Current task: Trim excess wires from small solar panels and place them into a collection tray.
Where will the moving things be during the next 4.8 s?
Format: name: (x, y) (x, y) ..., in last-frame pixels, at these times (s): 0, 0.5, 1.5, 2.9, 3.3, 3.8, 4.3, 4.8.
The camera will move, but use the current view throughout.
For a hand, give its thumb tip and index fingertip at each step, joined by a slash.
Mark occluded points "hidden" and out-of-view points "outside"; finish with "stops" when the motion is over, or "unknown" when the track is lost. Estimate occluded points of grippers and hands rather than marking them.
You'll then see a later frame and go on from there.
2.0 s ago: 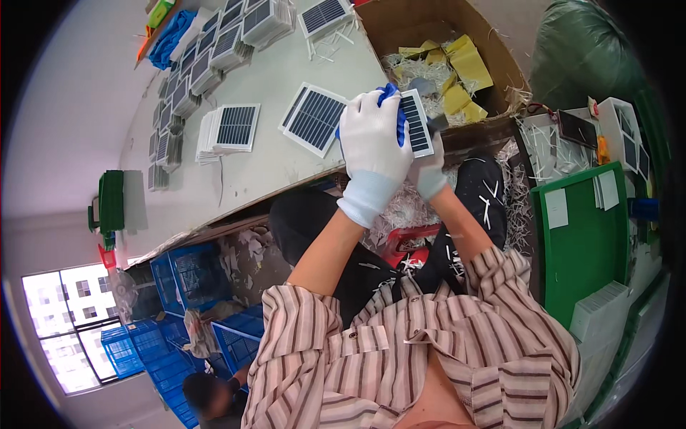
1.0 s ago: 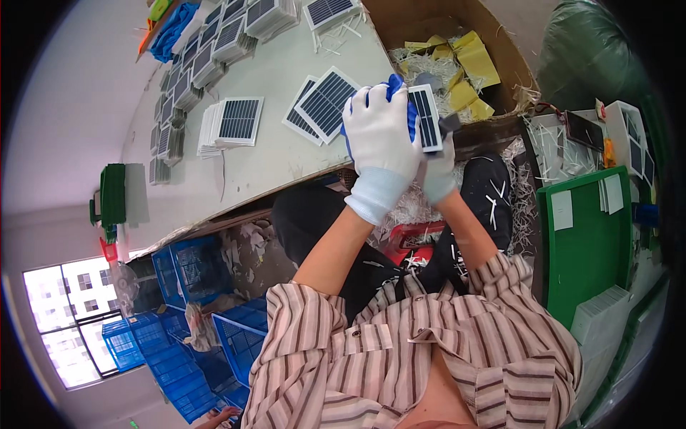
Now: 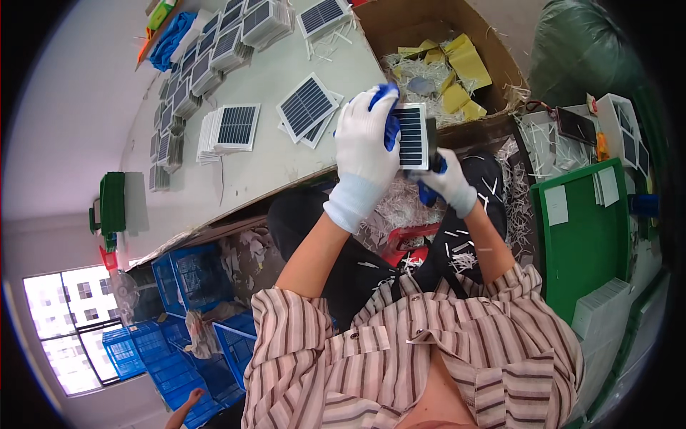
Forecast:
dark-handled trimming knife: (433, 147) (413, 210) (410, 209) (488, 138) (596, 192) (514, 157) (410, 200) (420, 181)
small white-framed solar panel: (400, 136) (398, 133) (397, 131) (438, 129) (574, 202) (555, 205) stops
small white-framed solar panel: (308, 106) (308, 106) (308, 106) (325, 108) (297, 116) (411, 128) (391, 122) (392, 127)
left hand: (396, 133)/(401, 104) (397, 117)/(401, 95) (396, 128)/(401, 100) (364, 113)/(337, 72) (277, 123)/(276, 93) (400, 139)/(395, 98) (390, 114)/(389, 91) (406, 131)/(397, 100)
right hand: (411, 172)/(412, 164) (399, 223)/(403, 210) (409, 214)/(406, 210) (469, 143)/(469, 116) (582, 204)/(590, 210) (508, 152)/(513, 147) (399, 211)/(402, 204) (418, 95)/(391, 94)

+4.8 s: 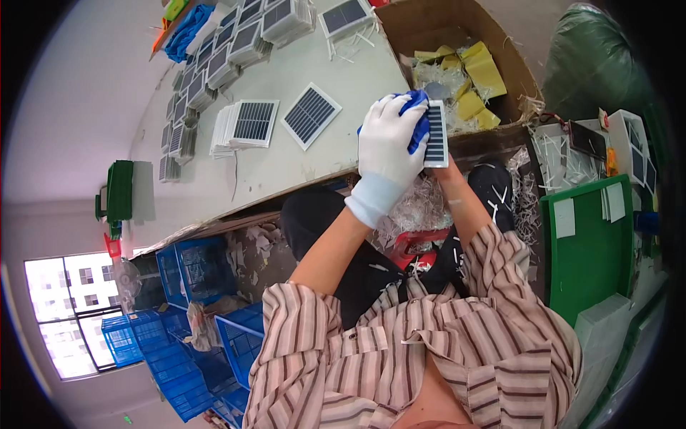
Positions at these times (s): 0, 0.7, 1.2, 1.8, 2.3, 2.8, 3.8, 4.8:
dark-handled trimming knife: (434, 187) (448, 164) (446, 128) (446, 144) (447, 137) (448, 129) (459, 132) (447, 138)
small white-framed solar panel: (420, 134) (418, 130) (411, 129) (415, 130) (420, 143) (417, 134) (424, 135) (563, 219)
small white-framed solar panel: (311, 115) (311, 115) (311, 115) (311, 115) (311, 115) (311, 115) (311, 115) (418, 137)
left hand: (425, 138)/(419, 107) (413, 127)/(410, 103) (396, 129)/(395, 101) (413, 127)/(408, 101) (424, 134)/(427, 109) (412, 124)/(415, 102) (416, 123)/(409, 94) (408, 124)/(411, 104)
right hand: (437, 103)/(411, 100) (428, 171)/(432, 155) (422, 145)/(420, 135) (422, 143)/(427, 130) (434, 112)/(421, 108) (426, 157)/(423, 151) (450, 143)/(445, 115) (428, 163)/(431, 160)

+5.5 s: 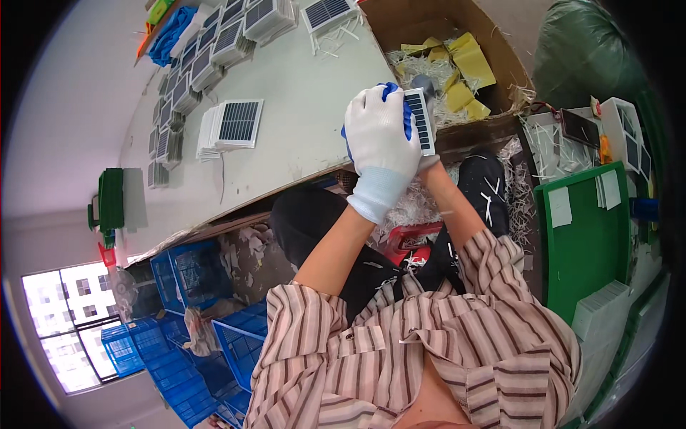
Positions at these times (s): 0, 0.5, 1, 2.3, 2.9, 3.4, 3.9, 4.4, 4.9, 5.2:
dark-handled trimming knife: (434, 129) (436, 128) (437, 114) (428, 101) (436, 145) (445, 124) (588, 178) (584, 185) (442, 123) (405, 199)
small white-framed solar panel: (406, 123) (403, 130) (408, 121) (399, 127) (406, 126) (407, 129) (562, 177) (559, 205) stops
small white-framed solar panel: (239, 121) (239, 121) (239, 121) (239, 121) (239, 121) (239, 121) (255, 119) (271, 118) (408, 117) (399, 118)
left hand: (409, 116)/(404, 93) (397, 113)/(401, 93) (408, 118)/(406, 92) (391, 122)/(386, 92) (405, 119)/(401, 91) (405, 119)/(396, 87) (259, 117)/(239, 100) (273, 113)/(271, 88) (399, 117)/(396, 89) (393, 108)/(395, 87)
right hand: (399, 112)/(402, 103) (410, 159)/(410, 156) (407, 117)/(415, 107) (418, 131)/(408, 124) (415, 143)/(420, 129) (438, 130)/(435, 108) (572, 188)/(574, 189) (577, 194)/(584, 194) (417, 143)/(420, 140) (400, 197)/(396, 188)

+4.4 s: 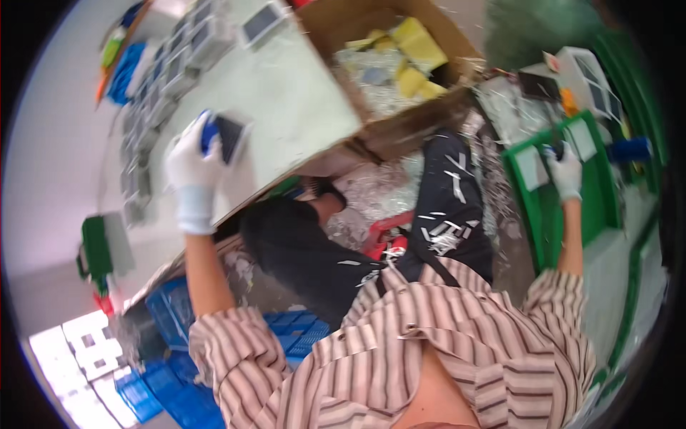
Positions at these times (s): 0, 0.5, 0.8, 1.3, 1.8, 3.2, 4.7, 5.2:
dark-handled trimming knife: (556, 144) (393, 110) (370, 192) (379, 172) (388, 152) (391, 136) (375, 97) (389, 85)
small white-framed solar panel: (223, 137) (350, 109) (338, 112) (341, 114) (346, 118) (343, 117) (341, 113) (336, 117)
left hand: (225, 132)/(220, 109) (345, 112)/(337, 85) (337, 105)/(336, 83) (351, 113)/(344, 84) (339, 109)/(335, 87) (349, 112)/(342, 85) (340, 111)/(327, 88) (344, 113)/(334, 89)
right hand: (551, 154)/(557, 152) (372, 135)/(375, 131) (365, 192)/(359, 184) (362, 89)/(345, 86) (367, 169)/(364, 160) (365, 141)/(370, 122) (352, 109)/(364, 94) (367, 103)/(374, 82)

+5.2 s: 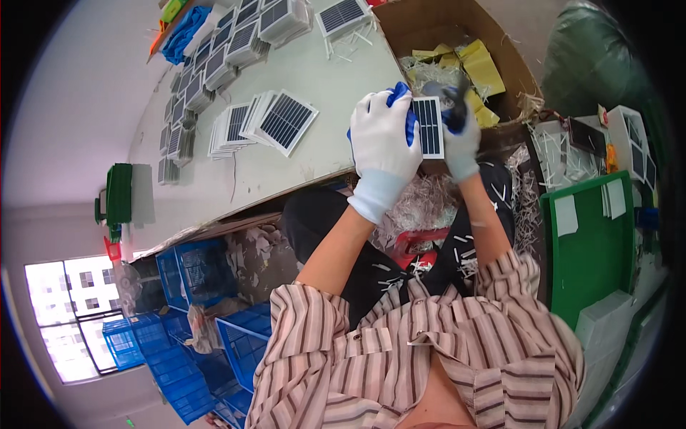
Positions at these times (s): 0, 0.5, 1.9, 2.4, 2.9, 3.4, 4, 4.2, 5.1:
dark-handled trimming knife: (459, 105) (597, 169) (464, 135) (464, 129) (461, 160) (457, 134) (457, 159) (452, 115) (460, 161)
small white-framed solar panel: (418, 128) (569, 164) (568, 218) stops
small white-framed solar panel: (286, 122) (298, 117) (438, 130) (435, 135) (433, 132) (427, 132) (424, 131) (425, 127) (419, 134)
left hand: (417, 123)/(413, 98) (297, 118)/(287, 96) (433, 124)/(432, 93) (417, 124)/(416, 97) (424, 121)/(422, 97) (415, 126)/(415, 95) (424, 124)/(420, 94) (424, 126)/(421, 97) (419, 129)/(416, 99)
right hand: (435, 117)/(445, 99) (575, 180)/(578, 181) (450, 130)/(441, 121) (436, 152)/(436, 147) (430, 156)/(439, 141) (436, 148)/(433, 139) (424, 168)/(438, 149) (421, 126)/(423, 119) (425, 182)/(428, 164)

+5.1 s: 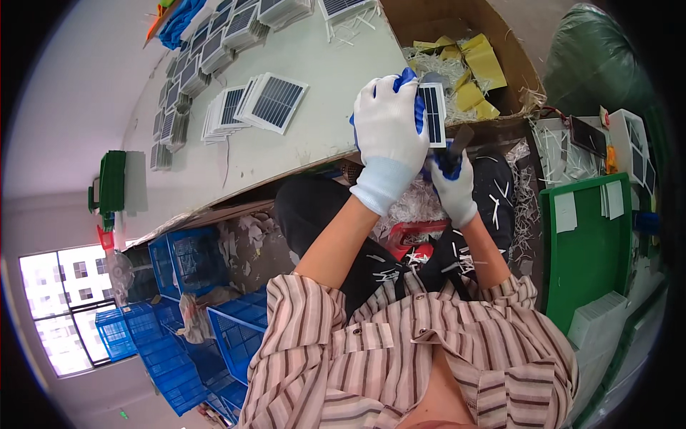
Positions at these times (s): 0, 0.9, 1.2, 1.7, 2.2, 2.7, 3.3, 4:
dark-handled trimming knife: (456, 150) (567, 149) (600, 210) (585, 209) (542, 160) (443, 110) (441, 138) (438, 170)
small white-framed solar panel: (419, 116) (523, 131) (576, 211) (566, 218) stops
small white-framed solar panel: (277, 102) (283, 103) (317, 103) (299, 86) (371, 100) (423, 114) (426, 110) (421, 115)
left hand: (415, 116)/(412, 85) (301, 99)/(280, 75) (318, 106)/(323, 78) (320, 102)/(320, 79) (382, 121)/(388, 102) (415, 111)/(416, 84) (418, 112)/(415, 86) (413, 105)/(415, 82)
right hand: (419, 171)/(422, 153) (535, 147)/(538, 145) (584, 213)/(587, 217) (578, 221)/(581, 224) (542, 174)/(549, 159) (420, 135)/(422, 127) (412, 102)/(416, 91) (418, 184)/(423, 165)

